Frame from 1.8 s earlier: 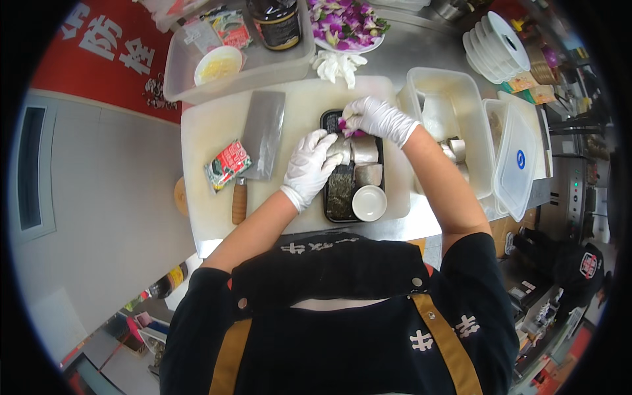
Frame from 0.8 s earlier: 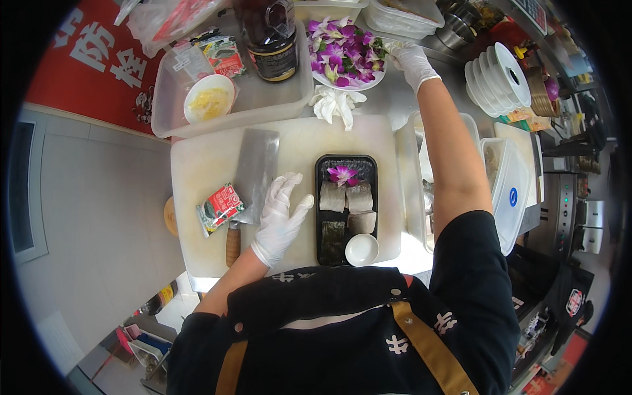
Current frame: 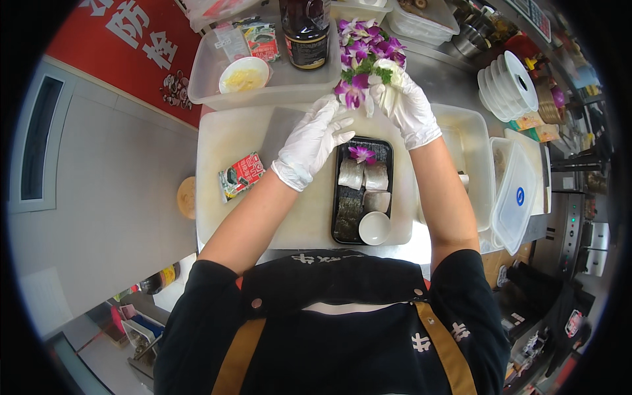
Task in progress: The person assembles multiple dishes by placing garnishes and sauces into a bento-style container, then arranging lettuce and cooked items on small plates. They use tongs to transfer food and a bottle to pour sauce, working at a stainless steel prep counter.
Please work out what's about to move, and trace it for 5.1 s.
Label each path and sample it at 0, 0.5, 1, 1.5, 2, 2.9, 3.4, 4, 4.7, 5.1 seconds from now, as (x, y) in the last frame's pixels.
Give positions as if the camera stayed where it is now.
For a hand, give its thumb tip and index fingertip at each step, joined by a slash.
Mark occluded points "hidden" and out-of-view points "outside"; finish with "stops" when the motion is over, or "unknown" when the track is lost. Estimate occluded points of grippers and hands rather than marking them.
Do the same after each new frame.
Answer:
purple orchid flower: (362, 154) (362, 154) (362, 154) (362, 154) (362, 154) (361, 146) (358, 148) (356, 147) (348, 148) (356, 147)
green parsley sprig: (367, 69) (316, 126) (275, 123) (302, 125) (326, 133) (349, 141) (351, 153) stops
purple orchid flower: (352, 90) (308, 141) (308, 131) hidden hidden hidden hidden hidden hidden hidden
left hand: (332, 106)/(337, 99) (307, 111)/(311, 106) (263, 130)/(266, 123) (296, 134)/(303, 128) (307, 132)/(306, 121) (344, 140)/(344, 138) (347, 155)/(344, 151) (334, 152)/(325, 146) (342, 158)/(336, 158) (334, 161)/(325, 147)
right hand: (397, 77)/(380, 63) (337, 112)/(328, 103) (318, 129)/(317, 123) (357, 85)/(354, 57) (336, 136)/(329, 133) (365, 152)/(368, 149) (363, 155)/(365, 151) (361, 155)/(361, 148) (350, 155)/(352, 151) (361, 151)/(361, 141)

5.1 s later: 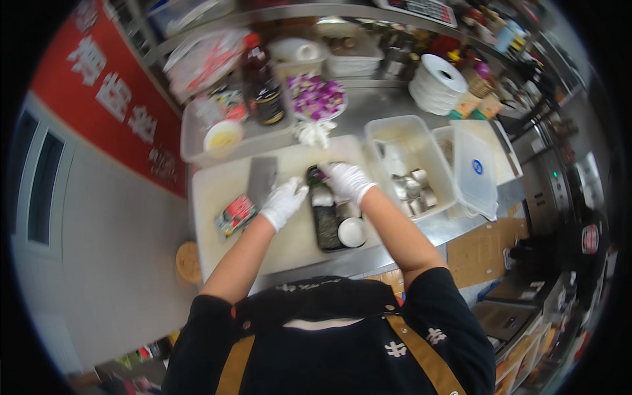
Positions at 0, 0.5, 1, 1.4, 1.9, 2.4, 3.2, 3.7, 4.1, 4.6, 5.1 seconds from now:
pinch of shredded ginger: hidden hidden hidden (231, 143) (227, 143) (231, 144) (245, 109) (347, 156) (343, 169) (346, 172) (341, 171)
left hand: (306, 190)/(297, 182) (211, 225)/(204, 215) (214, 233)/(205, 221) (215, 235)/(205, 222) (216, 234)/(206, 221) (216, 233)/(205, 220) (214, 230)/(205, 220) stops
right hand: (327, 178)/(325, 170) (272, 142)/(276, 135) (240, 144)/(244, 141) (224, 142)/(227, 136) (231, 144)/(234, 139) (236, 150)/(239, 144) (243, 110)/(242, 114) (341, 164)/(340, 162) (350, 175)/(352, 170) (350, 164)/(352, 162) (341, 171)/(346, 172)

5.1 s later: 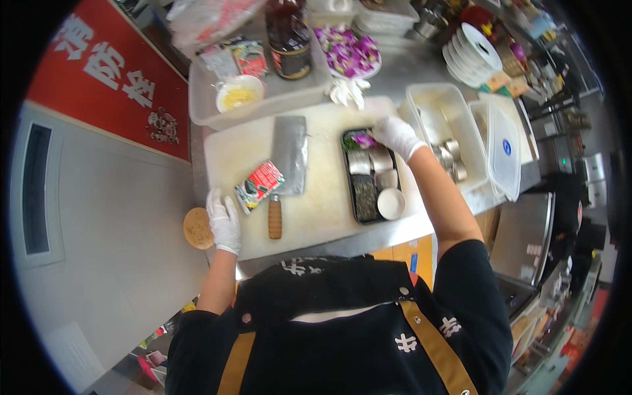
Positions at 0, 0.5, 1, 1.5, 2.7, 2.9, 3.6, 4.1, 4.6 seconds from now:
dark sauce bottle: (289, 31) (289, 31) (286, 12) (391, 214) (424, 256) (451, 250) (484, 217) (489, 210) (486, 207)
red bottle cap: outside outside outside (348, 139) hidden hidden (306, 188) stops
left hand: (227, 200)/(217, 190) (230, 201)/(221, 191) (231, 202)/(223, 191) (284, 189)/(287, 146) (359, 209)/(356, 206) (325, 201)/(323, 197) (307, 195)/(309, 192) stops
right hand: (373, 134)/(377, 135) (305, 20)/(309, 12) outside/(289, 5) (413, 197)/(410, 206) (420, 252)/(426, 243) (426, 231)/(433, 228) (409, 206)/(425, 209) (420, 205)/(429, 207) (424, 211)/(423, 204)

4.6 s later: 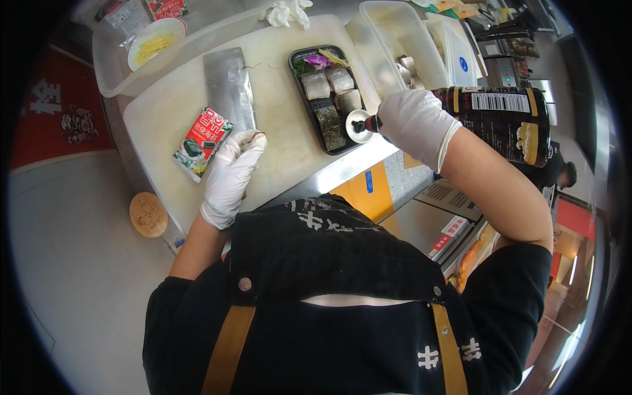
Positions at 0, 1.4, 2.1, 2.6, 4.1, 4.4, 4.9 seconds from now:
dark sauce bottle: (469, 123) (468, 122) (452, 140) (395, 172) (443, 161) stops
red bottle cap: (261, 133) hidden hidden (294, 124) (297, 135) stops
left hand: (262, 139)/(261, 135) (260, 143)/(262, 138) (261, 143)/(263, 136) (296, 133)/(293, 118) (294, 126)/(295, 124) stops
right hand: (403, 131)/(400, 123) (398, 128)/(401, 122) (396, 135)/(405, 132) (390, 153)/(393, 158) (401, 142)/(412, 141) stops

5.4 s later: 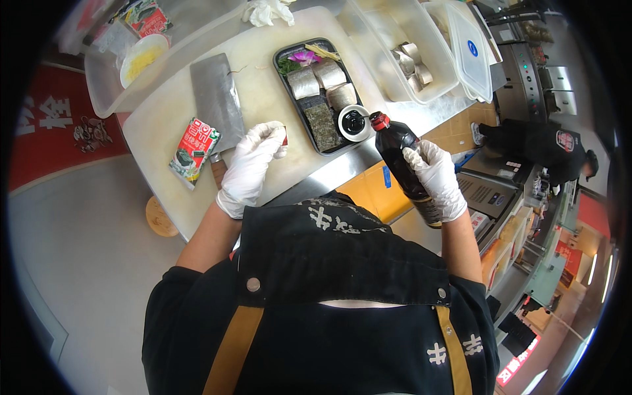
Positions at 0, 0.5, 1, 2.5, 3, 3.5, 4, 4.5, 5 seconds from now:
black food tray: (320, 96) (320, 96) (320, 96) (320, 96) (320, 96) (320, 96) (320, 96) (349, 134) (448, 219)
purple orchid flower: (303, 57) (303, 57) (303, 57) (303, 57) (303, 57) (303, 57) (303, 57) (322, 103) (453, 193)
green parsley sprig: (287, 65) (287, 65) (287, 65) (287, 65) (287, 65) (287, 65) (287, 65) (307, 116) (444, 201)
pinch of shredded ginger: (322, 51) (322, 51) (322, 51) (322, 51) (322, 51) (322, 51) (322, 51) (336, 91) (462, 182)
dark sauce bottle: (409, 166) (392, 171) (397, 182) (395, 180) outside (208, 2) outside outside hidden
red bottle cap: (284, 139) (322, 136) (360, 136) (342, 143) hidden hidden hidden hidden hidden
left hand: (278, 132)/(283, 128) (322, 128)/(324, 126) (373, 130)/(374, 136) (360, 159)/(356, 149) (186, 171)/(189, 164) (206, 137)/(198, 116) (320, 56)/(313, 44) (294, 69)/(289, 74) (420, 121)/(412, 114)
right hand: (405, 149)/(407, 154) (394, 161)/(395, 162) (397, 183)/(405, 185) (401, 190)/(410, 188) outside outside (360, 179)/(354, 182) (371, 172)/(368, 150) (428, 240)/(427, 210)

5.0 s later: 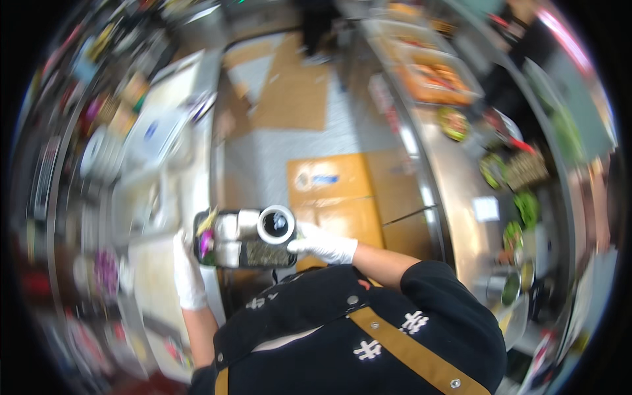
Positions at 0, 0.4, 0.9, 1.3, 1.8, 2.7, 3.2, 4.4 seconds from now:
black food tray: (245, 238) (254, 294) (544, 272) (591, 249) (591, 229) (606, 210) hidden hidden
purple orchid flower: (205, 242) (199, 247) (569, 213) (606, 218) (602, 215) hidden hidden hidden
green parsley sprig: (206, 258) (183, 269) (548, 206) (598, 206) hidden hidden hidden hidden
pinch of shredded ginger: (207, 220) (221, 220) (585, 223) (610, 223) hidden hidden hidden hidden
left hand: (177, 238)/(186, 228) (182, 190)/(200, 190) (264, 161)/(269, 176) (263, 158)/(262, 170) (280, 159)/(276, 169) (299, 170)/(292, 170) (276, 177)/(271, 170) (267, 184)/(260, 178)
right hand: (288, 249)/(275, 227) (309, 324)/(315, 272) (510, 338)/(523, 318) (579, 281)/(580, 275) (586, 229)/(587, 235) (599, 194)/(598, 195) (507, 255)/(519, 250) (557, 183)/(547, 190)

